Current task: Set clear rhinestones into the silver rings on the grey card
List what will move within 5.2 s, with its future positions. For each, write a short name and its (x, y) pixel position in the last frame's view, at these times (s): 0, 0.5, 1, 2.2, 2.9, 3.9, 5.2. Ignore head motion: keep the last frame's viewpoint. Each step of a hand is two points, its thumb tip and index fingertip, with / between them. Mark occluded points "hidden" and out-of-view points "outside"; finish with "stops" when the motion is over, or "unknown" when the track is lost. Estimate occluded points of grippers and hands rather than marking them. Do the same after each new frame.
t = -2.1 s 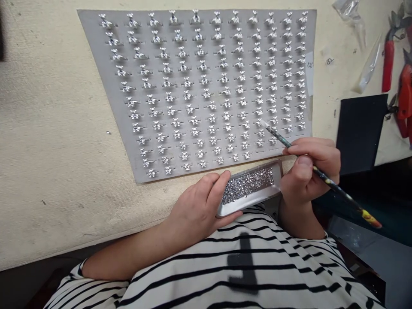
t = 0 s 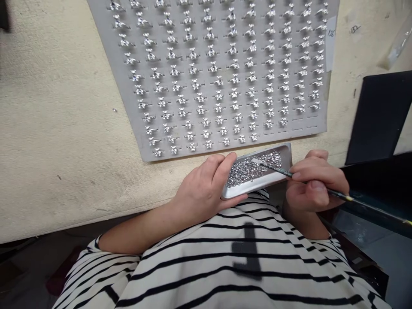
patterned rhinestone picker pen: (335, 193) (333, 196) (359, 176) (331, 162) (336, 159) (326, 198) hidden
right hand: (311, 179)/(295, 181) (302, 179)/(289, 182) (340, 166)/(317, 152) (299, 136)/(284, 131) (306, 133)/(287, 131) (302, 183)/(285, 186) unknown

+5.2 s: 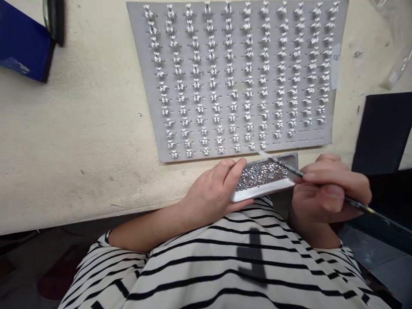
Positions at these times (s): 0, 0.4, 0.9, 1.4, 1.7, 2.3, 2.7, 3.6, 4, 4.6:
patterned rhinestone picker pen: hidden (332, 173) (328, 171) (322, 158) (314, 156) (319, 154) (330, 149) (338, 144) (341, 149) (334, 153)

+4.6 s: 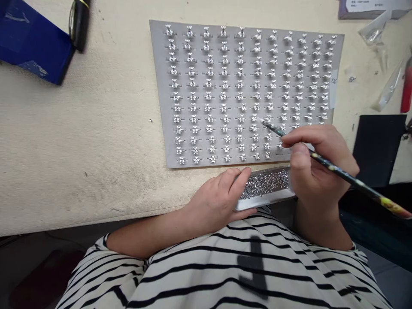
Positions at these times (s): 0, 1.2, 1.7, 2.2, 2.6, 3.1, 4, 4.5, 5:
patterned rhinestone picker pen: (337, 169) (333, 169) (335, 168) (333, 174) (315, 179) (332, 183) (313, 183) (325, 187) (329, 182)
right hand: (296, 147)/(282, 142) (293, 148)/(281, 141) (295, 146)/(284, 140) (295, 155)/(281, 151) (281, 158)/(271, 153) (291, 158)/(277, 156) (278, 160)/(268, 154) (284, 160)/(273, 156) (289, 157)/(275, 155)

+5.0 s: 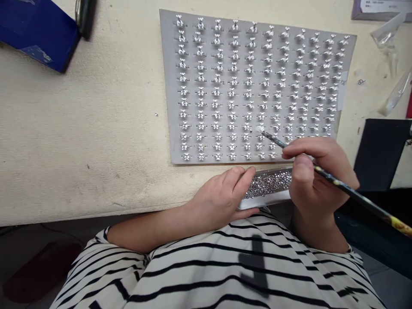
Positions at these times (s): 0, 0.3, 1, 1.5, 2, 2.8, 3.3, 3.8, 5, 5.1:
patterned rhinestone picker pen: (339, 184) (335, 183) (330, 180) (307, 186) (324, 175) (337, 176) (334, 177) (334, 177) (323, 172) (325, 173)
right hand: (298, 157)/(282, 154) (293, 157)/(280, 153) (290, 155)/(277, 152) (278, 166)/(270, 160) (289, 152)/(278, 146) (299, 153)/(283, 148) (296, 154)/(280, 151) (296, 154)/(281, 151) (291, 152)/(279, 144) (291, 152)/(279, 144)

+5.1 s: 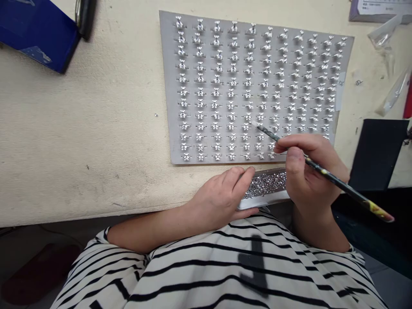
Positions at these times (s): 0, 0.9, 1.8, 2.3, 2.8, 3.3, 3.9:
small metal tray of rhinestones: (268, 187) (268, 188) (269, 187) (269, 187) (269, 187) (270, 189) (284, 195)
patterned rhinestone picker pen: (324, 173) (315, 177) (342, 179) (342, 180) (342, 179) (366, 180) outside
left hand: (257, 209)/(253, 170) (257, 208)/(253, 169) (257, 208)/(254, 170) (257, 208)/(253, 170) (257, 209)/(253, 170) (258, 210)/(254, 170) (263, 223)/(271, 171)
right hand: (290, 152)/(278, 144) (284, 157)/(275, 150) (310, 156)/(295, 150) (306, 155)/(292, 150) (308, 154)/(293, 148) (339, 156)/(320, 146) outside

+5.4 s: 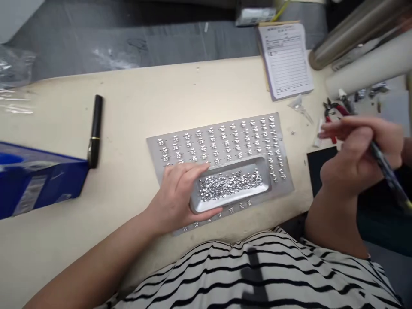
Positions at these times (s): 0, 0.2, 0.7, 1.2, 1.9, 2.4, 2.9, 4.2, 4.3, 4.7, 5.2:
small metal tray of rhinestones: (230, 185) (236, 190) (240, 197) (238, 198) (234, 196) (234, 195) (233, 194) (235, 188) (233, 188) (235, 190) (237, 193)
patterned rhinestone picker pen: (376, 151) (355, 135) (317, 116) (290, 131) (259, 136) (257, 136) (280, 128) (322, 178) (326, 164) (324, 135) (337, 129)
clear plastic glue cone: (300, 108) (300, 108) (301, 103) (290, 107) (253, 121) (252, 121) (287, 109) (297, 129) (297, 129) (297, 129) (355, 101)
left hand: (220, 205)/(215, 165) (222, 210)/(219, 169) (225, 215)/(224, 176) (227, 221)/(222, 178) (225, 219)/(221, 177) (226, 217)/(221, 178) (225, 216)/(220, 176) (223, 209)/(217, 169) (223, 209)/(218, 169) (221, 207)/(220, 169) (224, 210)/(221, 172)
right hand: (364, 131)/(344, 118) (342, 121)/(334, 114) (308, 112)/(310, 112) (262, 114)/(251, 114) (236, 128)/(229, 130) (233, 129)/(229, 131) (261, 113)/(251, 113) (315, 164)/(295, 155) (322, 157)/(303, 149) (315, 126)/(310, 121) (317, 113)/(315, 111)

